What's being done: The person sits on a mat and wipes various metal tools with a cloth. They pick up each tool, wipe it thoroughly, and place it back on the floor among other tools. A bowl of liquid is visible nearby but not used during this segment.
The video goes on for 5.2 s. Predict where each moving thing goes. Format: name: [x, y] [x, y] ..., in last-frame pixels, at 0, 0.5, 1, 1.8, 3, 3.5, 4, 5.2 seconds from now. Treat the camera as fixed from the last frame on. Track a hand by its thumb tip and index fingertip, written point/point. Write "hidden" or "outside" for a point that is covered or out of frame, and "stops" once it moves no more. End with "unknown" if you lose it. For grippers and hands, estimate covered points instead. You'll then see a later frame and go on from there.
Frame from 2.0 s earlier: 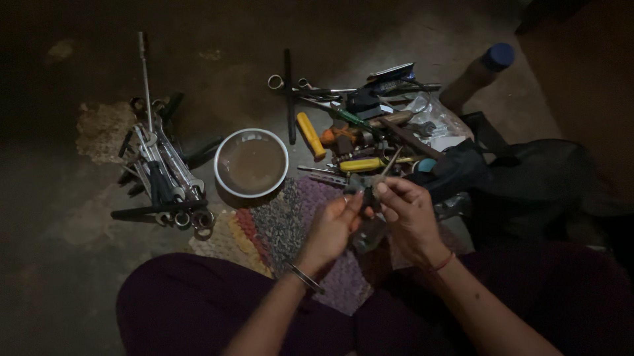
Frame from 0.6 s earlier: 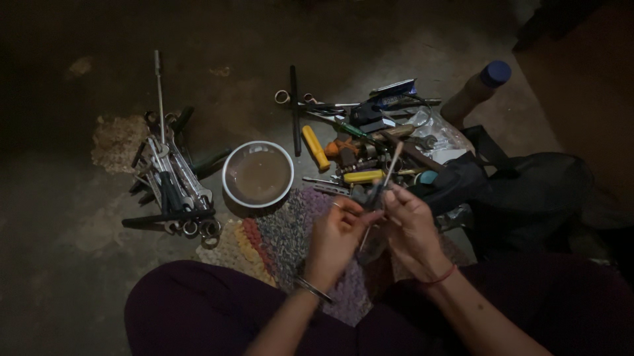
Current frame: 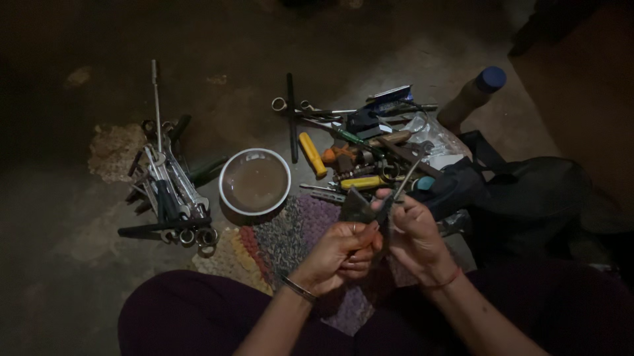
grey-blue cloth rag: [361, 208] [364, 200] [361, 207] [365, 231] [362, 241] [366, 229] stops
steel screwdriver with short black grip: [387, 208] [384, 199] [382, 206] [376, 213] [350, 212] [349, 213] [351, 210] [356, 209]
left hand: [369, 224]/[373, 249] [366, 223]/[369, 222] [368, 222]/[373, 248] [349, 210]/[353, 222] [354, 206]/[346, 194] [342, 215]/[341, 201] [347, 214]/[342, 199] [348, 212]/[346, 209]
right hand: [399, 210]/[382, 193] [385, 196]/[372, 189] [396, 201]/[389, 212] [384, 211]/[377, 214] [360, 223]/[363, 210] [390, 200]/[372, 209] [372, 228]/[371, 205] [370, 225]/[371, 217]

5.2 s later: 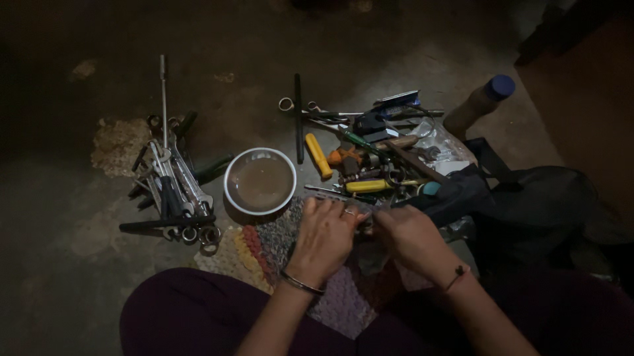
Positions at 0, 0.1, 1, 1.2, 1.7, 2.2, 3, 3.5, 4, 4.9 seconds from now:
grey-blue cloth rag: [371, 239] [370, 240] [370, 232] [376, 231] [378, 211] [387, 205] [392, 211] [379, 213] [390, 208] [378, 205]
steel screwdriver with short black grip: [363, 215] [362, 215] [363, 208] [370, 215] [380, 225] [388, 224] [390, 226] [372, 218] [381, 228] [374, 224]
left hand: [355, 217]/[353, 214] [350, 211]/[349, 218] [350, 217]/[351, 219] [365, 219]/[358, 235] [379, 227]/[371, 220] [388, 235]/[380, 219] [390, 237]/[382, 221] [367, 217]/[371, 237] [374, 224]/[375, 249] [364, 216]/[374, 249]
right hand: [376, 231]/[378, 223] [382, 230]/[379, 223] [379, 212]/[373, 199] [385, 206]/[377, 208] [401, 200]/[393, 209] [436, 194]/[419, 193] [444, 193]/[426, 197] [397, 203]/[388, 190] [426, 194]/[409, 189] [385, 214]/[377, 203]

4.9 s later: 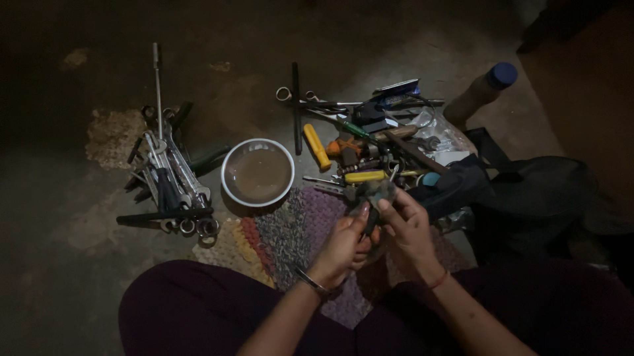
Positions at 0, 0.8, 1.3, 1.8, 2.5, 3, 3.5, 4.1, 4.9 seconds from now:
grey-blue cloth rag: [376, 195] [374, 207] [384, 201] [391, 199] [379, 214] [371, 229] [359, 230] [356, 232] [363, 234]
steel screwdriver with short black grip: [372, 214] [375, 207] [392, 218] [374, 204] [375, 216] [374, 203] [357, 209] [341, 195] [356, 203]
left hand: [362, 206]/[373, 239] [364, 203]/[376, 232] [385, 210]/[389, 242] [365, 204]/[373, 208] [366, 212]/[372, 234] [375, 214]/[365, 208] [360, 189]/[363, 184] [327, 172]/[331, 175] [360, 202]/[351, 192]
right hand: [384, 204]/[376, 193] [386, 201]/[379, 202] [423, 180]/[403, 206] [424, 174]/[402, 178] [387, 201]/[380, 203] [387, 199]/[379, 208] [363, 208]/[357, 217] [361, 206]/[353, 222] [373, 211]/[372, 201]

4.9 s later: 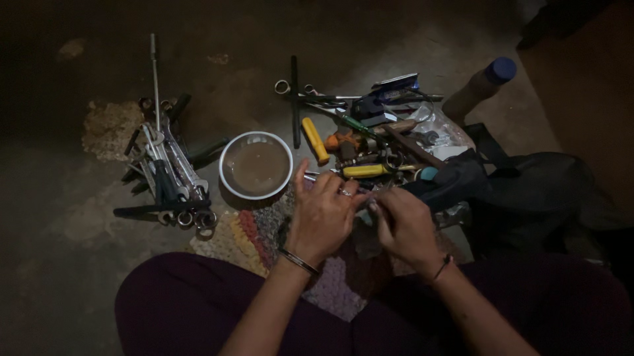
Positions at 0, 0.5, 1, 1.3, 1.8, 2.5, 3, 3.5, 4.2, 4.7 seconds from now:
grey-blue cloth rag: [366, 229] [366, 228] [365, 226] [365, 228] [366, 224] [372, 221] [380, 210] [385, 209] [390, 208] [380, 218]
steel screwdriver with short black grip: [359, 198] [356, 199] [354, 200] [353, 199] [337, 195] [342, 189] [349, 191] [375, 202] [347, 207] [347, 209]
left hand: [363, 197]/[355, 187] [357, 202]/[356, 189] [349, 198]/[349, 203] [358, 198]/[356, 191] [333, 182]/[328, 191] [348, 198]/[335, 184] [348, 190]/[342, 193] [366, 210]/[358, 214] [354, 209]/[341, 203] [349, 224]/[346, 204]
right hand: [376, 206]/[375, 197] [375, 215]/[372, 203] [384, 223]/[369, 201] [378, 216]/[369, 204] [384, 209]/[373, 192] [395, 184]/[396, 201] [419, 176]/[396, 174] [389, 195]/[386, 196] [427, 183]/[424, 180] [395, 184]/[396, 191]

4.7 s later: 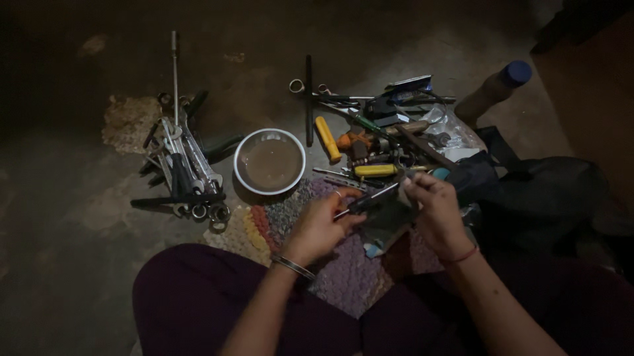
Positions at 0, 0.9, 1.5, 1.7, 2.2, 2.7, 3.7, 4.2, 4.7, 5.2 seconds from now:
grey-blue cloth rag: [391, 215] [355, 224] [345, 216] [345, 215] [349, 212] [370, 212] [388, 201] [384, 206] [378, 198] [389, 190]
steel screwdriver with short black grip: [359, 205] [239, 164] [180, 157] [174, 166] [168, 165] hidden hidden hidden hidden hidden
green-handled screwdriver: [366, 123] [366, 123] [366, 123] [366, 123] [366, 123] [366, 123] [367, 152] [368, 168] [367, 196] [381, 193]
left hand: [360, 220]/[357, 200] [240, 180]/[246, 185] [187, 171]/[187, 172] [189, 165]/[187, 170] [189, 164]/[183, 173] [198, 154]/[178, 151] [359, 135]/[361, 125] [344, 189]/[347, 169] [360, 214]/[365, 194] [372, 210]/[371, 199]
right hand: [407, 182]/[407, 189] [363, 206]/[351, 209] [354, 199]/[341, 199] [355, 200]/[340, 200] [358, 200]/[344, 200] [381, 185]/[365, 184] [417, 170]/[416, 169] [404, 176]/[403, 174] [383, 192]/[379, 189] [402, 171]/[394, 172]

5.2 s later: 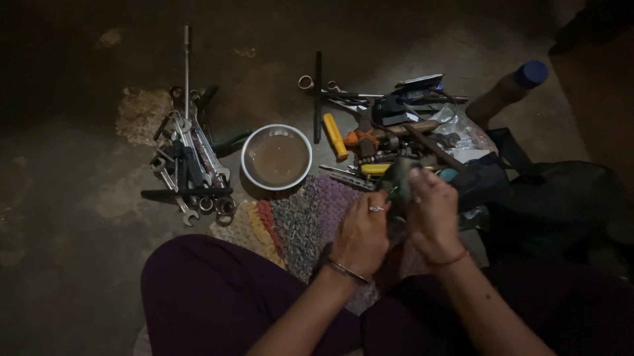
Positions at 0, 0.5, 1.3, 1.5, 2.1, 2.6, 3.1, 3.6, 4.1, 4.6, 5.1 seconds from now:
grey-blue cloth rag: [400, 190] [405, 195] [393, 203] [398, 201] [396, 197] [390, 195] [414, 194] [400, 187] [402, 200] [400, 193] [402, 190]
green-handled screwdriver: [392, 193] [402, 195] [386, 206] hidden hidden hidden [389, 195] [388, 188] [399, 198] [402, 197] [397, 191]
left hand: [382, 209]/[381, 198] [387, 218]/[387, 206] [387, 210]/[382, 208] [391, 216]/[389, 212] [392, 215]/[389, 209] [386, 215]/[384, 210] [383, 214]/[381, 211] [382, 206]/[377, 197] [389, 217]/[389, 202] [399, 215]/[393, 208] [385, 196]/[396, 219]
right hand: [415, 171]/[407, 171] [433, 169]/[424, 179] [407, 181]/[402, 190] [416, 175]/[417, 201] [419, 177]/[412, 195] [410, 180]/[398, 189] [450, 161]/[432, 179] [427, 176]/[414, 182] [419, 183]/[412, 184] [422, 171]/[418, 170] [427, 167]/[418, 170]

